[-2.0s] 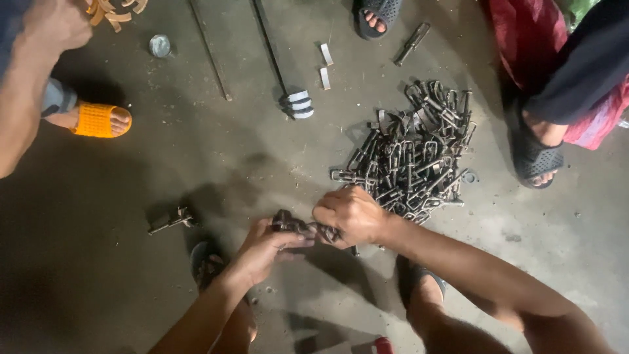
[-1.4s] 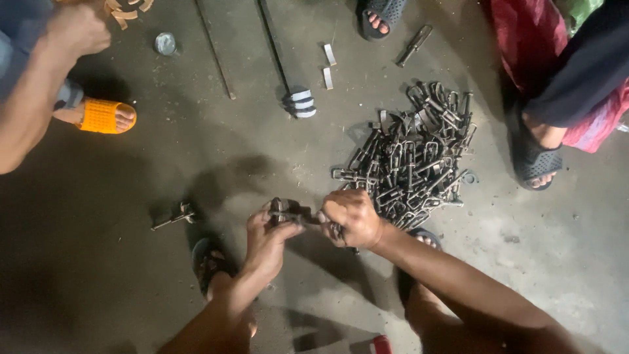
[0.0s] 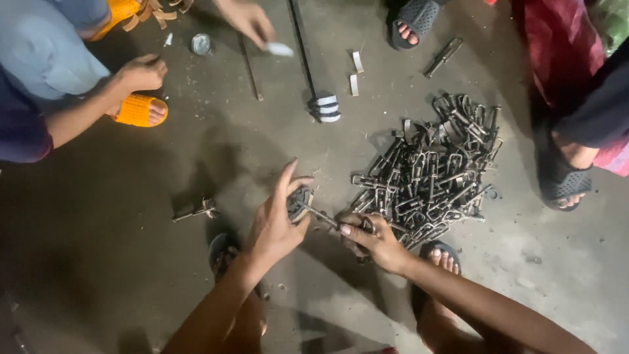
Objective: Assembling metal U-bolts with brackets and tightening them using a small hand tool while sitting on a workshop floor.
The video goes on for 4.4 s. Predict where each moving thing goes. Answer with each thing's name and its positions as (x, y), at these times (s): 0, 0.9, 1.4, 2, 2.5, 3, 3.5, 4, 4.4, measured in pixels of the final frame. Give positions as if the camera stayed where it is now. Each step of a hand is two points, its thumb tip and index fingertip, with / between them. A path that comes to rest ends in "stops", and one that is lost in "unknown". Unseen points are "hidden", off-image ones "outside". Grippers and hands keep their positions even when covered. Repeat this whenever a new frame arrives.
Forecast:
U-bolt clamp with curved bracket: (307, 206) (326, 198) (313, 204) (314, 206) (309, 204) stops
small metal hand tool: (362, 236) (365, 233) (341, 232) (345, 191) (311, 184) (313, 188) (317, 180) stops
left hand: (305, 219)/(294, 161) (314, 205)/(281, 167) (320, 214)/(318, 211) (302, 216)/(300, 210) (295, 210)/(295, 212) stops
right hand: (342, 226)/(342, 238) (341, 233)/(335, 235) (323, 237)/(330, 238) (336, 197)/(338, 194) (309, 185)/(310, 179) (312, 190)/(313, 180) (319, 184)/(320, 177) (315, 184)/(316, 182) (311, 177)/(317, 181)

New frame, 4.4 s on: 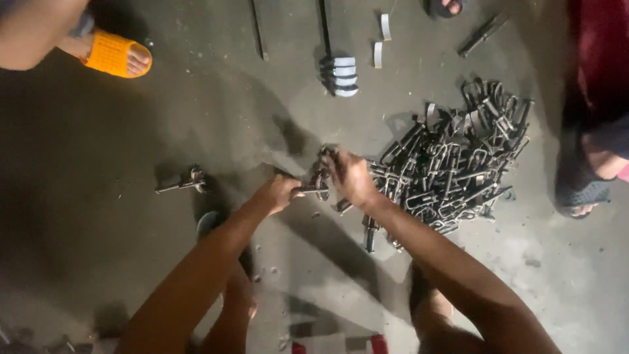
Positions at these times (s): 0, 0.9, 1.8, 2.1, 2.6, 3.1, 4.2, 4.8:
U-bolt clamp with curved bracket: (313, 190) (315, 187) (340, 202) (347, 205) (338, 198) (237, 182) (195, 188) (195, 188)
small metal hand tool: (327, 160) (335, 154) (430, 197) (431, 202) (396, 231) (388, 268) (388, 288) (384, 280)
metal U-bolt clamp: (346, 205) (346, 205) (346, 205) (346, 205) (346, 205) (346, 205) (367, 195) (293, 191)
left hand: (299, 190)/(292, 195) (298, 208)/(297, 197) (327, 208)/(320, 225) (332, 213)/(327, 229) (324, 207)/(317, 223) (223, 195)/(225, 195) (350, 217)/(345, 201) (293, 200)/(287, 191)
right hand: (323, 160)/(329, 164) (336, 162)/(338, 163) (415, 184)/(412, 199) (415, 191)/(413, 204) (390, 223)/(388, 223) (383, 259)/(382, 258) (380, 280)/(386, 276) (356, 132)/(362, 131)

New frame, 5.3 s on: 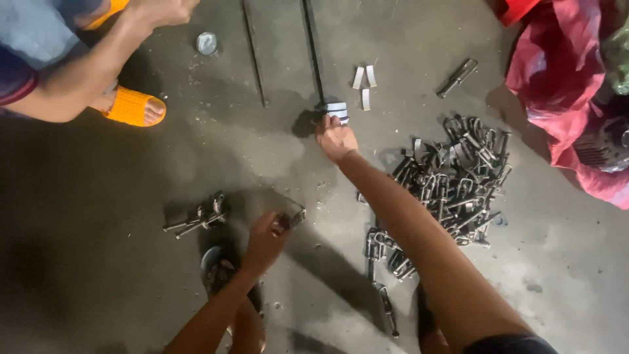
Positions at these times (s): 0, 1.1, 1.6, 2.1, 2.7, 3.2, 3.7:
metal U-bolt clamp: (293, 218) (329, 196) stops
curved silver-white bracket strip: (338, 122) (350, 201) (339, 201) (333, 204) stops
left hand: (293, 230)/(289, 220) (318, 197)/(318, 188) (318, 201)/(315, 189) (310, 201)/(308, 193) (315, 203)/(313, 193) (318, 199)/(318, 193) (319, 199)/(315, 193)
right hand: (328, 138)/(329, 132) (368, 197)/(367, 202) (353, 200)/(347, 205) (348, 207)/(346, 217) (337, 213)/(340, 206) (336, 217)/(343, 211) (341, 202)/(342, 207)

